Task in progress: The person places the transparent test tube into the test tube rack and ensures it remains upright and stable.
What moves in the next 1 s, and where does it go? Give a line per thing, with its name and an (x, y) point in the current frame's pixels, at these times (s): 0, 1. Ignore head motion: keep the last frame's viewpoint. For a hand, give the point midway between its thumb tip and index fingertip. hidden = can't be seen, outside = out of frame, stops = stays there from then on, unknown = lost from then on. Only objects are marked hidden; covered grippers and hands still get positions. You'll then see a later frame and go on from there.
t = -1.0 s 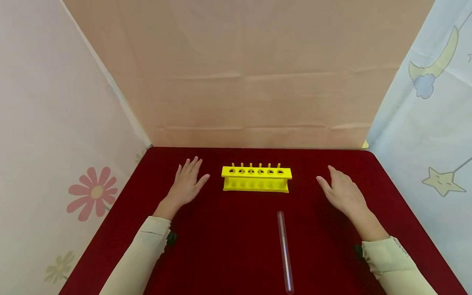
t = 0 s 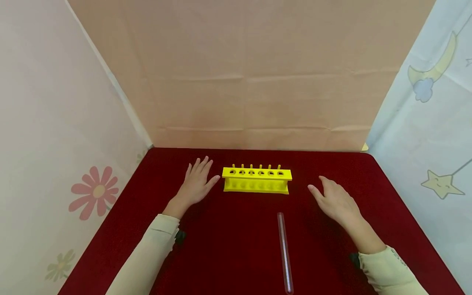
right hand: (320, 184) (312, 192)

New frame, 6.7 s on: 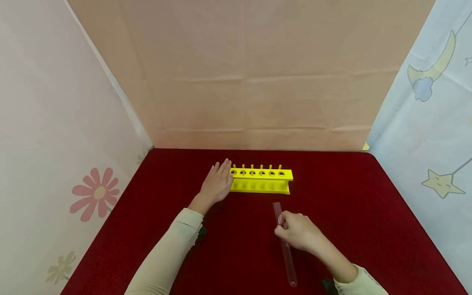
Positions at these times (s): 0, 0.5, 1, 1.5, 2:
transparent test tube: (285, 244) (283, 238) (281, 231) (281, 228) (280, 225)
right hand: (283, 232) (283, 227) (281, 222) (281, 219) (280, 217)

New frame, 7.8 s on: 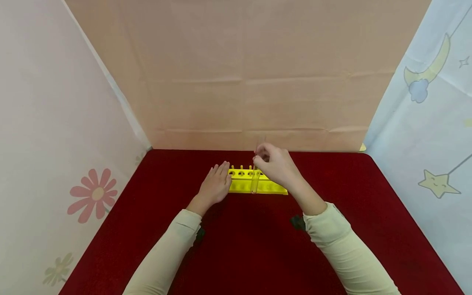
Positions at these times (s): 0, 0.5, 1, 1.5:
transparent test tube: (257, 166) (253, 162) (252, 160) (248, 159)
right hand: (258, 158) (254, 155) (252, 152) (250, 151)

